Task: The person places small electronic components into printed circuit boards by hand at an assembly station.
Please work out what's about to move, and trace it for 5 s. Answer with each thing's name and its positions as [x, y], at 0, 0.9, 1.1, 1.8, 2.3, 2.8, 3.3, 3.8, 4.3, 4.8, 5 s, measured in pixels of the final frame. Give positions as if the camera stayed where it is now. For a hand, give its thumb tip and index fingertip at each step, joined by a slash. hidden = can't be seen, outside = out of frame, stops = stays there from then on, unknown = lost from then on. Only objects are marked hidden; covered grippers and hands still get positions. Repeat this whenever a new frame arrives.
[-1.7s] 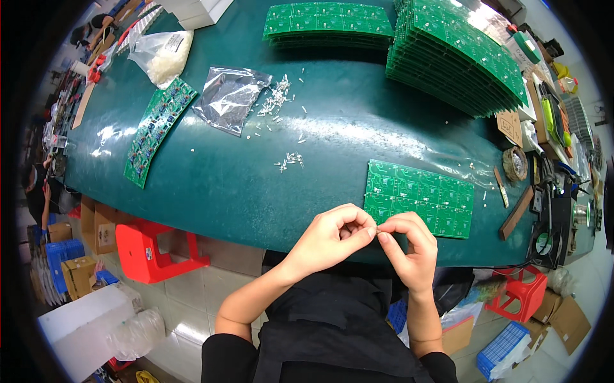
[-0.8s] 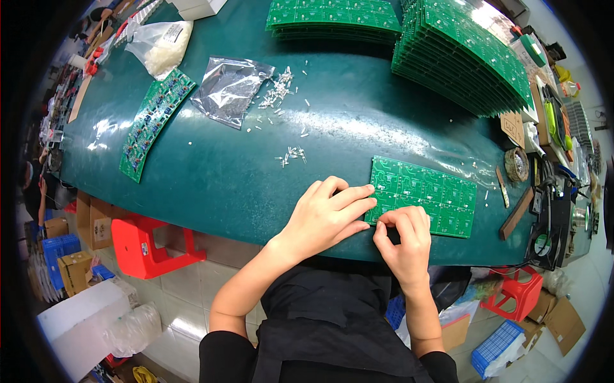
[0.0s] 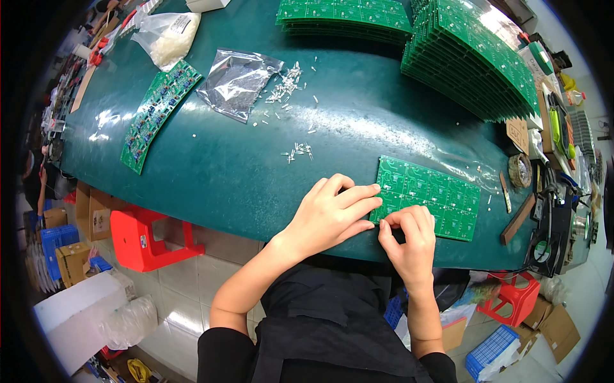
left hand: [366, 225]/[376, 202] [367, 225]/[378, 201] [364, 220]/[374, 199] [302, 155]/[303, 150] [392, 220]/[392, 226] [400, 240]/[396, 239] [378, 228]/[393, 203] [375, 226]/[390, 203] [376, 226]/[390, 202] [373, 217]/[385, 197] [324, 146]/[326, 137]
right hand: [384, 224]/[390, 225] [381, 223]/[385, 221] [394, 228]/[397, 222] [409, 229]/[413, 223] [392, 229]/[402, 228] [402, 238]/[409, 233] [408, 226]/[413, 223] [408, 227]/[412, 225] [405, 229]/[410, 226] [410, 232]/[417, 222] [430, 230]/[434, 224]

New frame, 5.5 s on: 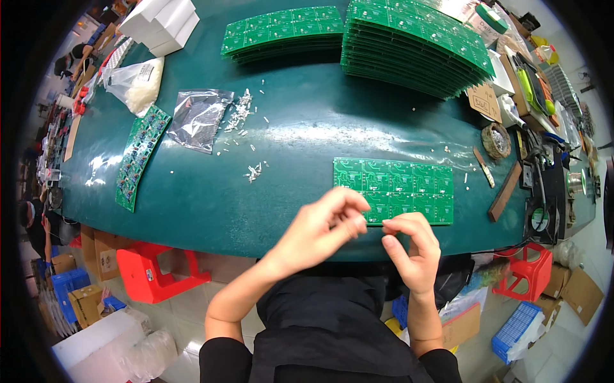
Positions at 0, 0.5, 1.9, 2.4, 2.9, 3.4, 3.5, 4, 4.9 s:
small white electronic component: hidden hidden hidden hidden hidden hidden [399, 231] [425, 227] [425, 221]
left hand: [358, 217]/[361, 204] [385, 243]/[386, 227] [337, 225]/[342, 192] [251, 148]/[249, 145] [247, 148]/[250, 139] [352, 206]/[355, 199] [382, 231]/[384, 222] [381, 238]/[388, 220] [342, 224]/[353, 197]
right hand: [383, 236]/[387, 223] [388, 244]/[393, 241] [399, 223]/[402, 220] [424, 220]/[426, 215] [410, 225]/[414, 220] [395, 239]/[404, 227] [387, 242]/[400, 231] [418, 229]/[424, 227] [422, 225]/[427, 221]

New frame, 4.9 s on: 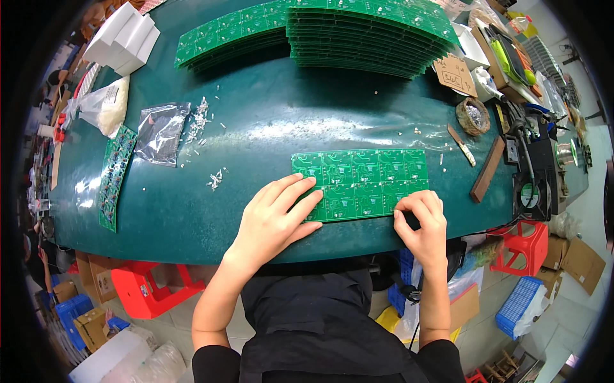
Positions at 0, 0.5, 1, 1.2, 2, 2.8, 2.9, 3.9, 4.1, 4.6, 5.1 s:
small white electronic component: [396, 211] [393, 209] [361, 217] [361, 217] [374, 211] [368, 211] [366, 213] hidden hidden hidden hidden
small white electronic component: hidden hidden hidden hidden hidden hidden hidden hidden hidden [369, 209] [393, 230]
left hand: [310, 222]/[317, 193] [312, 222]/[318, 193] [253, 153]/[255, 143] [224, 128]/[225, 123] [250, 163]/[255, 154] [338, 202]/[340, 199] [339, 201]/[340, 197] [341, 201]/[341, 198] [341, 200]/[342, 198] [368, 204]/[374, 208] [386, 234]/[389, 223]
right hand: [398, 214]/[402, 210] [395, 213]/[398, 209] [420, 209]/[422, 202] [403, 217]/[404, 209] [378, 214]/[380, 210] [374, 215]/[373, 209] [372, 216]/[371, 209] [371, 217]/[372, 209] [371, 217]/[371, 208] [375, 227]/[387, 217] [392, 229]/[402, 225]

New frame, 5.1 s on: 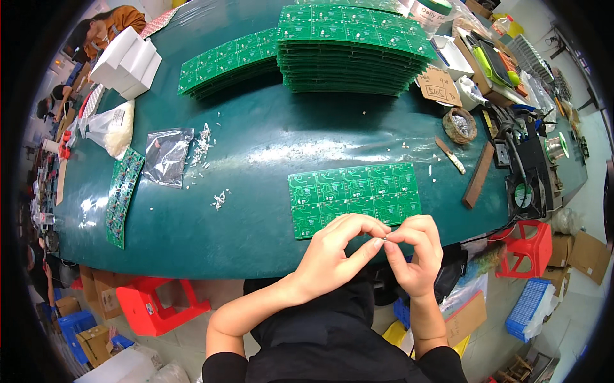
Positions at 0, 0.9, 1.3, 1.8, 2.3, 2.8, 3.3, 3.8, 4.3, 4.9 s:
green circuit board panel: [356, 199] [356, 199] [356, 199] [356, 199] [356, 199] [356, 199] [352, 197] [296, 182] [242, 174] [178, 90]
small white electronic component: [385, 239] [409, 220] [409, 220] [410, 218] hidden hidden hidden hidden hidden hidden
left hand: [378, 244]/[380, 233] [315, 240]/[321, 218] [314, 240]/[321, 218] [318, 238]/[324, 218] [327, 238]/[329, 217] [312, 229]/[309, 205] [299, 215]/[293, 187] [234, 201]/[226, 176] [189, 200]/[193, 183] [135, 132]/[140, 122]
right hand: [384, 239]/[392, 235] [412, 222]/[416, 219] [412, 222]/[415, 219] [412, 222]/[415, 218] [418, 220]/[420, 216] [434, 202]/[435, 189] [425, 198]/[425, 182] [390, 194]/[391, 172] [349, 172]/[345, 147] [323, 163]/[316, 161]

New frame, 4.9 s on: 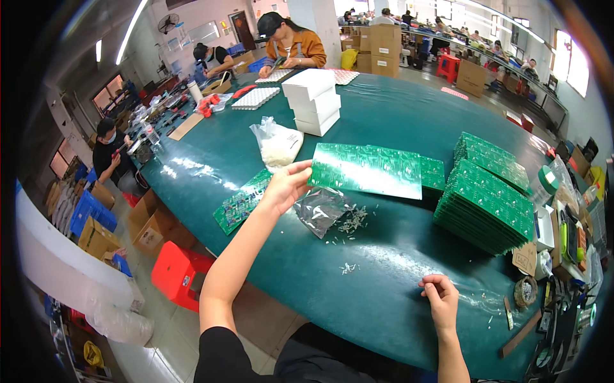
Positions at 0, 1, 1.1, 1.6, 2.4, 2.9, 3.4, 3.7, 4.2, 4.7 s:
green circuit board panel: [366, 170] [402, 164] stops
green circuit board panel: [244, 202] [244, 202] [244, 202] [244, 202] [259, 196] [244, 178] [361, 255] [393, 309] [438, 317] [436, 315]
left hand: [310, 169]/[314, 163] [359, 154]/[360, 151] [361, 153]/[361, 151] [361, 156]/[363, 153] [261, 218]/[254, 186] [230, 179]/[230, 173] [335, 241]/[341, 250] [376, 276]/[379, 275] [354, 273]/[357, 264] [394, 285]/[392, 286]
right hand: [428, 283]/[425, 280] [427, 283]/[424, 281] [427, 284]/[424, 281] [426, 283]/[423, 281] [493, 273]/[464, 248] [484, 270]/[456, 252] [445, 283]/[420, 264] [451, 294]/[445, 284] [489, 316]/[489, 311] [410, 292]/[413, 280]

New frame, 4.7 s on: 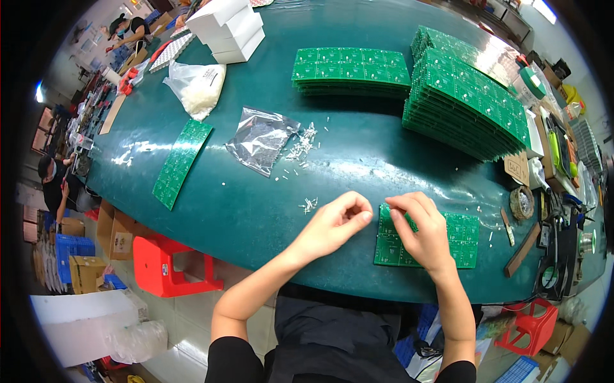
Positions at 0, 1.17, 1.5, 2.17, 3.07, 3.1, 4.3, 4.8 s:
small white electronic component: hidden hidden hidden hidden hidden hidden [349, 226] [382, 238]
left hand: [369, 214]/[367, 215] [392, 221]/[392, 220] [383, 225]/[384, 225] [303, 206]/[300, 193] [317, 206]/[316, 201] [318, 207]/[317, 202] [344, 225]/[349, 218] [377, 239]/[379, 220]
right hand: [391, 218]/[392, 204] [399, 223]/[398, 216] [387, 227]/[390, 219] [392, 233]/[394, 231] [390, 233]/[393, 233] [391, 233]/[393, 233] [388, 234]/[390, 231] [385, 242]/[388, 236]

